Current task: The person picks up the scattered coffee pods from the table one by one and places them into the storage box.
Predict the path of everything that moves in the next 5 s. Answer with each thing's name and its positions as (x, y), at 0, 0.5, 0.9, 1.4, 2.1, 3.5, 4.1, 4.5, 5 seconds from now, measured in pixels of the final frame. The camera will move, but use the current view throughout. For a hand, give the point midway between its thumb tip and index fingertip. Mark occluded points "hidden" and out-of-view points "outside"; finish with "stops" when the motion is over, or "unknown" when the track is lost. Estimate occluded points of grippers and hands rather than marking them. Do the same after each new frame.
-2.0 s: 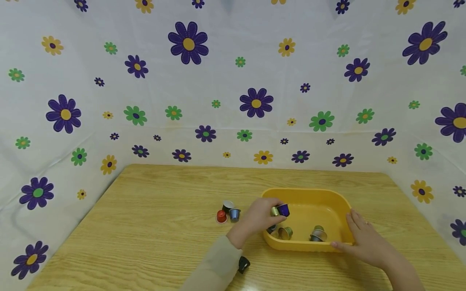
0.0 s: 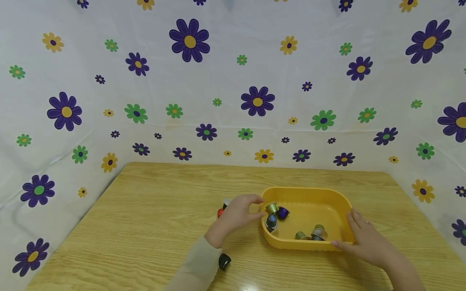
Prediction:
left hand: (256, 204) (246, 205) (239, 204) (228, 206) (223, 203) (220, 212) (218, 215) (219, 213) (222, 210)

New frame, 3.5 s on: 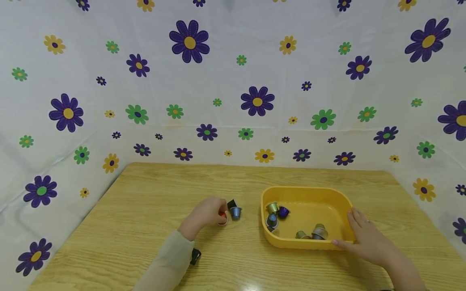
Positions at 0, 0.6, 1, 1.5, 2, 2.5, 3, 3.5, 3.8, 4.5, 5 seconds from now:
red coffee pod: (223, 218) (222, 218) (223, 217) (226, 214) (229, 213) (244, 206) (264, 208) (282, 212) (288, 215) (284, 225) (284, 225)
left hand: (220, 212) (219, 215) (220, 213) (223, 210) (226, 209) (239, 202) (257, 203) (273, 207) (280, 210) (280, 209) (262, 206)

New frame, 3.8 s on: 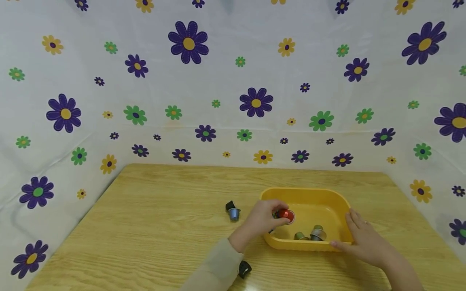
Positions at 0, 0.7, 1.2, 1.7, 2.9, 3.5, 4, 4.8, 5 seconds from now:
red coffee pod: (287, 216) (282, 226) stops
light blue coffee pod: (234, 213) (234, 213) (234, 213) (234, 213) (235, 214) (236, 219) (236, 219) (242, 203) (244, 203)
left hand: (279, 211) (279, 210) (261, 207) (241, 205) (231, 210) (231, 218) (233, 218) (237, 202) (239, 202)

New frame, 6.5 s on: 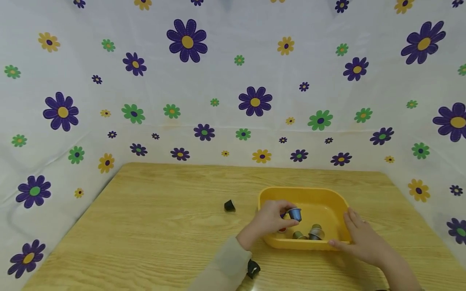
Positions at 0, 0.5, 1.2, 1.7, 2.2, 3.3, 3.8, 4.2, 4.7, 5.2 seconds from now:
light blue coffee pod: (295, 214) (300, 227) stops
black coffee pod: (229, 206) (229, 206) (229, 206) (229, 206) (229, 206) (229, 206) (230, 202) (230, 202) (229, 201) (236, 191)
left hand: (287, 212) (286, 211) (268, 207) (253, 205) (246, 200) (228, 197) (229, 200) (229, 202) (228, 200) (233, 189)

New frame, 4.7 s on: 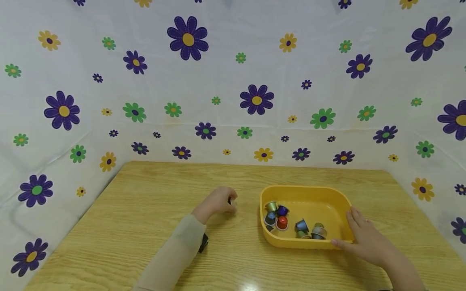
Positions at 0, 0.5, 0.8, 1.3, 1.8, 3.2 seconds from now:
black coffee pod: (231, 200) (237, 191) (240, 188) (246, 188) (268, 196) (294, 207)
left hand: (230, 199) (234, 188) (236, 184) (240, 184) (262, 192) (291, 198)

